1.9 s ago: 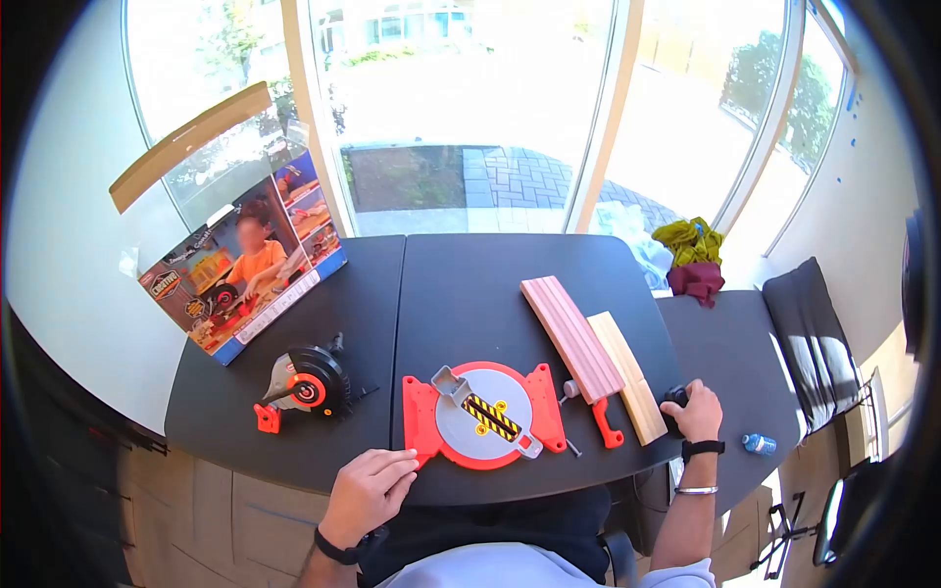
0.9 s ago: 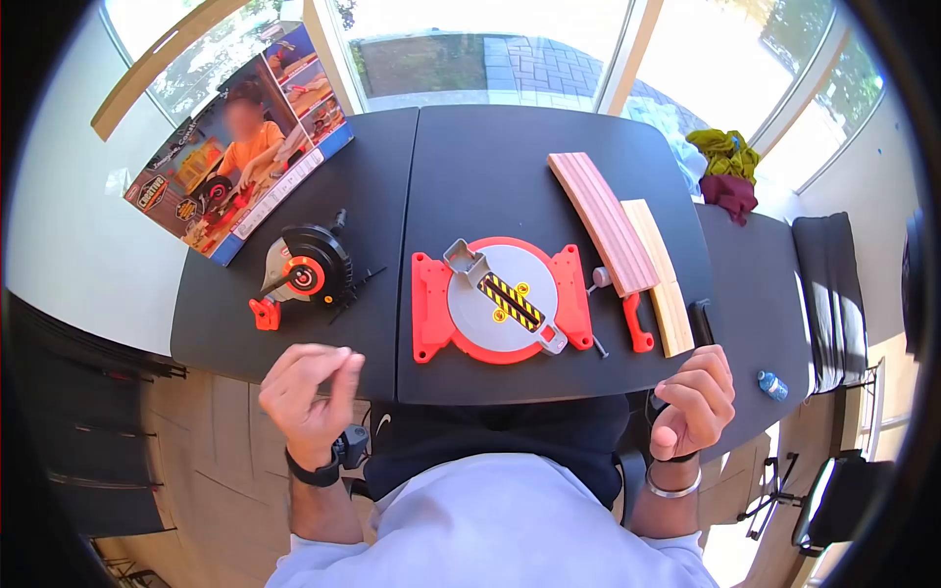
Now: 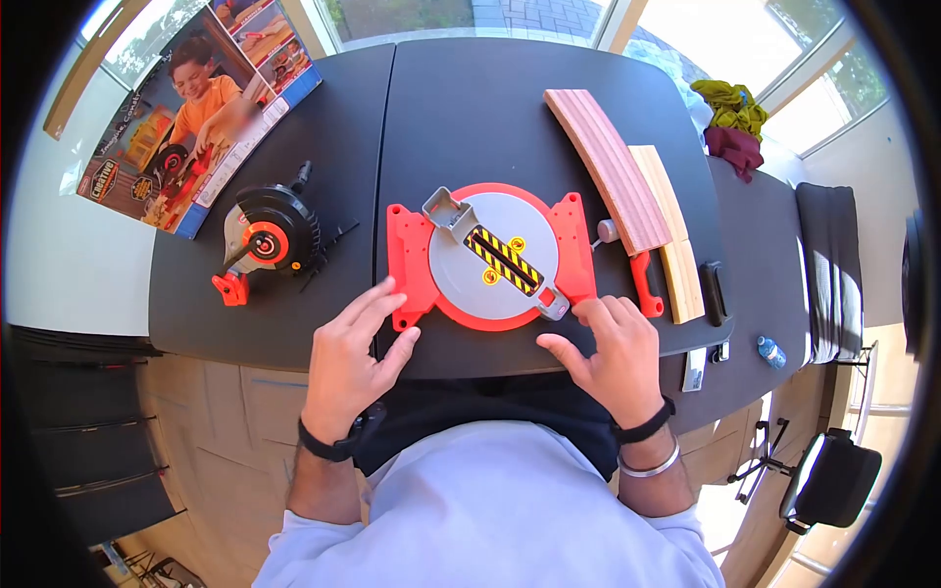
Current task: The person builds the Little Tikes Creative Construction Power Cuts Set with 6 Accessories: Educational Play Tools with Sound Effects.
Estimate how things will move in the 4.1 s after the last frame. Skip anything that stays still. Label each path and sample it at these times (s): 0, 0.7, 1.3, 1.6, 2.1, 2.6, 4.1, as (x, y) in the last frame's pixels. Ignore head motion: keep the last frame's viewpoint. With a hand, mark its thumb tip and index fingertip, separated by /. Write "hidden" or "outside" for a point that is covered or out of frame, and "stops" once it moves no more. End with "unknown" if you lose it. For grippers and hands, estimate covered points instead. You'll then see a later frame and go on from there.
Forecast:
left hand: (408, 325)/(400, 292) (424, 314)/(401, 283) (422, 315)/(400, 283) (424, 314)/(401, 281) (433, 317)/(409, 285) (434, 316)/(412, 289) (318, 294)/(300, 275)
right hand: (541, 337)/(579, 305) (488, 326)/(549, 300) (484, 329)/(539, 317) (484, 327)/(534, 321) (544, 249)/(548, 201) (573, 281)/(514, 193) (558, 283)/(529, 179)

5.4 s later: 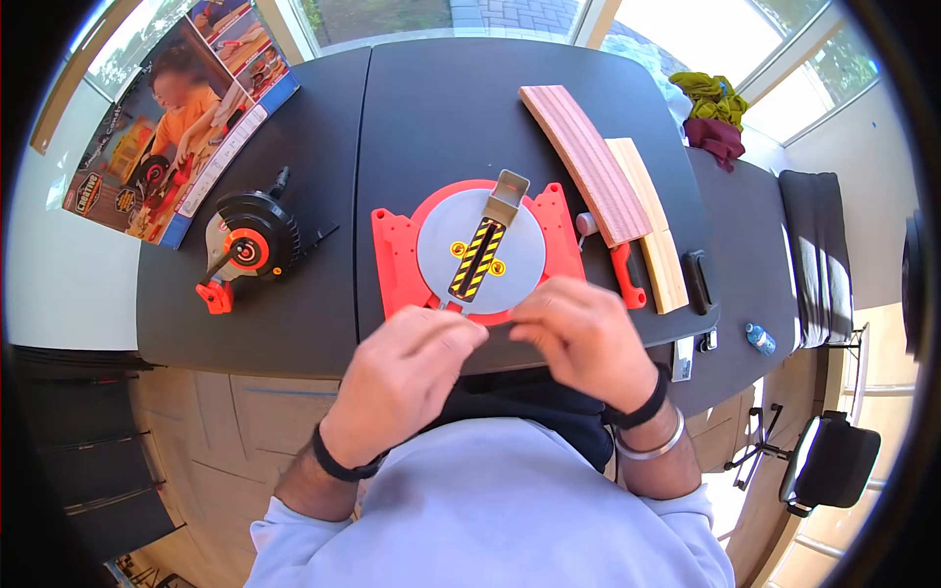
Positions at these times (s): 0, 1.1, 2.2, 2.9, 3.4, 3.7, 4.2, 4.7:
red toy saw base with gray turntable: (479, 251) (479, 251) (455, 251) stops
small black plastic fence piece: hidden (548, 277) (516, 235) (512, 238) (517, 237) stops
left hand: (468, 349)/(482, 336) (462, 322)/(433, 314) (392, 302)/(373, 262) (394, 302)/(371, 262) (392, 308)/(370, 266) (340, 268)/(327, 239) (317, 239)/(311, 224) (305, 245)/(307, 236)
right hand: (518, 327)/(522, 316) (560, 283)/(572, 275) (546, 225)/(539, 221) (541, 242)/(540, 241) (551, 246)/(539, 231) (549, 287)/(547, 260) (585, 302)/(591, 292) (510, 329)/(526, 311)

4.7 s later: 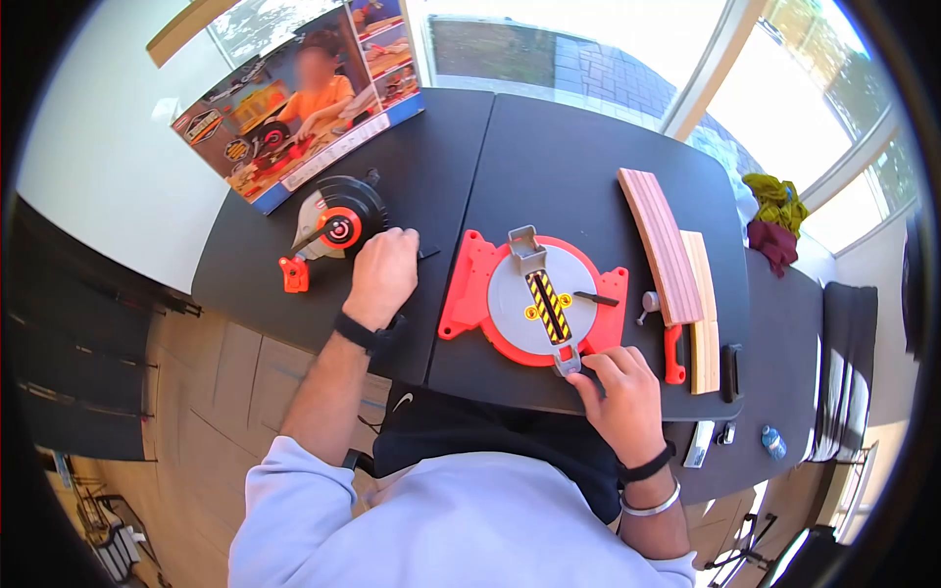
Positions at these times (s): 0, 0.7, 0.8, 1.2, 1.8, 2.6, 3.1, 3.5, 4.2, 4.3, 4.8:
small black plastic fence piece: (426, 254) (477, 306) (478, 304) (484, 304) (486, 304) (533, 277) (540, 279) (544, 275) (517, 271) (494, 285) (494, 285)
left hand: (404, 254)/(407, 246) (459, 311)/(460, 298) (459, 309)/(458, 299) (465, 310)/(462, 302) (461, 303)/(460, 293) (483, 261)/(490, 253) (482, 264)/(491, 259) (483, 260)/(489, 258) (495, 305)/(497, 276) (483, 313)/(485, 271) (319, 263)/(271, 221)
right hand: (572, 373)/(591, 361) (517, 370)/(577, 369) (514, 364)/(577, 371) (515, 364)/(555, 378) (508, 367)/(551, 386) (660, 369)/(678, 399) (620, 383)/(646, 405) (603, 379)/(631, 398) (606, 396)/(633, 417) (608, 400)/(635, 421) (606, 407)/(635, 427)

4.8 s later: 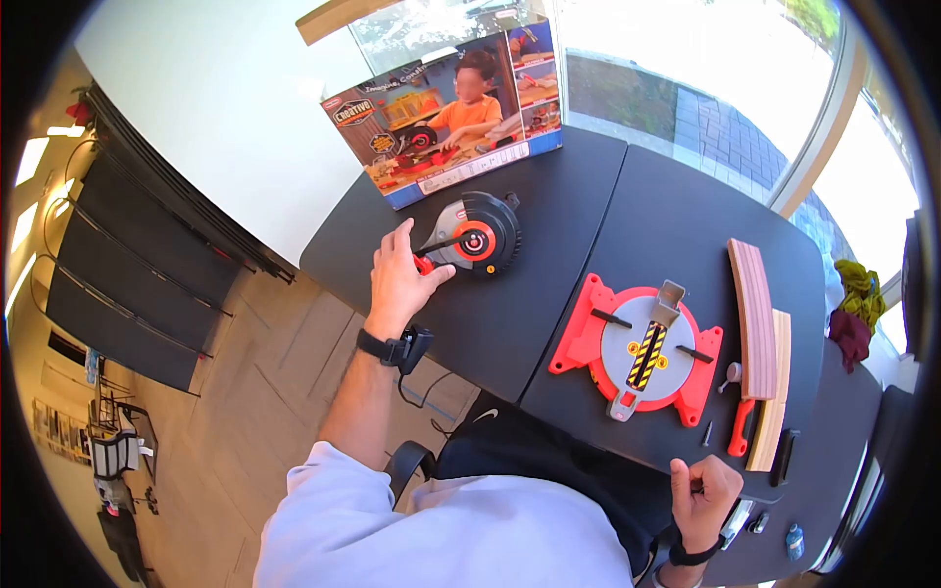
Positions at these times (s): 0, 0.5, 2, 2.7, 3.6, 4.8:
black, gray and red toy saw head: (473, 237) (473, 237) (473, 237) (473, 237) (478, 235) (703, 380)
left hand: (445, 268)/(407, 218) (438, 266)/(428, 240) (573, 361)/(597, 316) (594, 437)/(618, 397) (458, 263)/(441, 242) (635, 390)/(633, 350)
right hand: (674, 459)/(693, 483) (674, 462)/(692, 485) (659, 411)/(672, 383) (707, 378)/(702, 349) (719, 421)/(724, 416) (676, 466)/(798, 368)

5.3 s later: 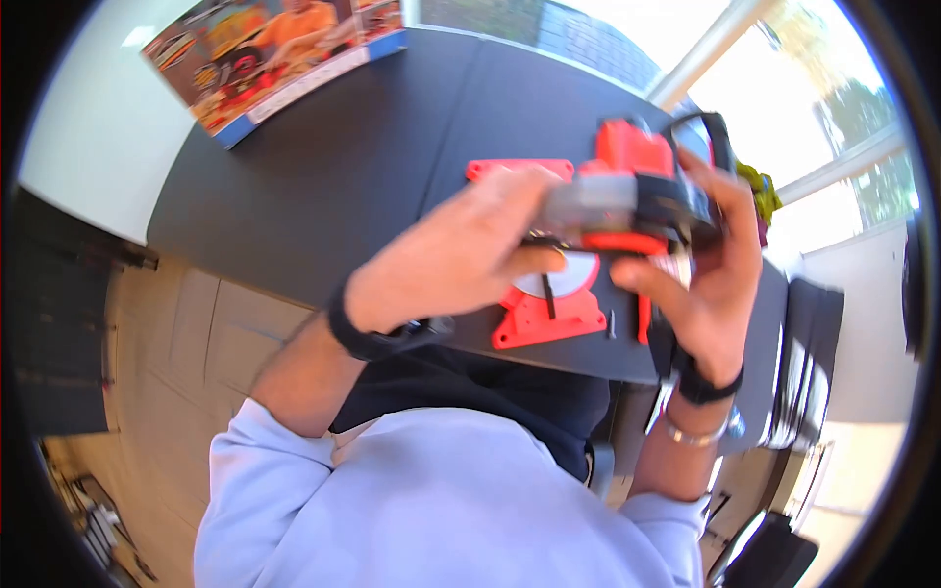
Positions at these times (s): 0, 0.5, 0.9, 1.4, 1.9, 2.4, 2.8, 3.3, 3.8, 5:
black, gray and red toy saw head: (629, 203) (574, 176) (538, 166) (530, 159) (528, 161) (503, 154) (506, 152) (501, 143) (538, 183) (608, 184)
left hand: (547, 256)/(558, 184) (505, 260)/(504, 217) (506, 250)/(509, 203) (516, 236)/(495, 220) (510, 237)/(461, 229) (510, 231)/(495, 219) (502, 233)/(506, 210) (491, 227)/(494, 196) (503, 251)/(497, 219) (514, 262)/(493, 236)
right hand: (613, 272)/(685, 163) (638, 257)/(668, 173) (583, 214)/(598, 132) (564, 199)/(599, 142) (575, 200)/(603, 152) (567, 189)/(582, 149) (569, 197)/(583, 157) (568, 204)/(580, 168) (576, 218)/(611, 156) (522, 235)/(508, 211)

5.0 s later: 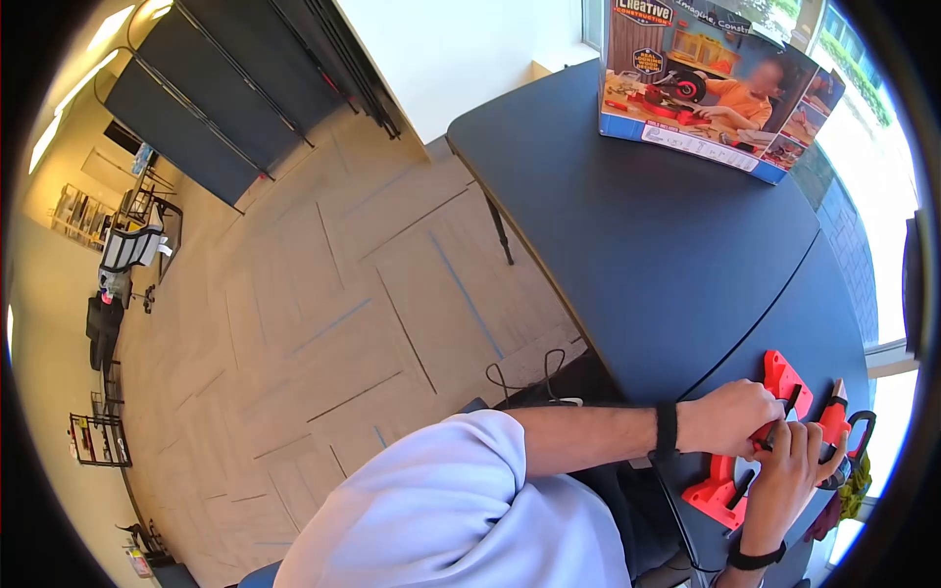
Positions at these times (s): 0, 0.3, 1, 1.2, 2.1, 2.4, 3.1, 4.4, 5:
left hand: (750, 453)/(757, 426) (749, 452)/(767, 418) (746, 446)/(771, 412) (745, 445)/(772, 410) (748, 441)/(769, 414) (747, 441)/(769, 412) (746, 438)/(768, 413) (742, 443)/(772, 413) (737, 438)/(770, 412)

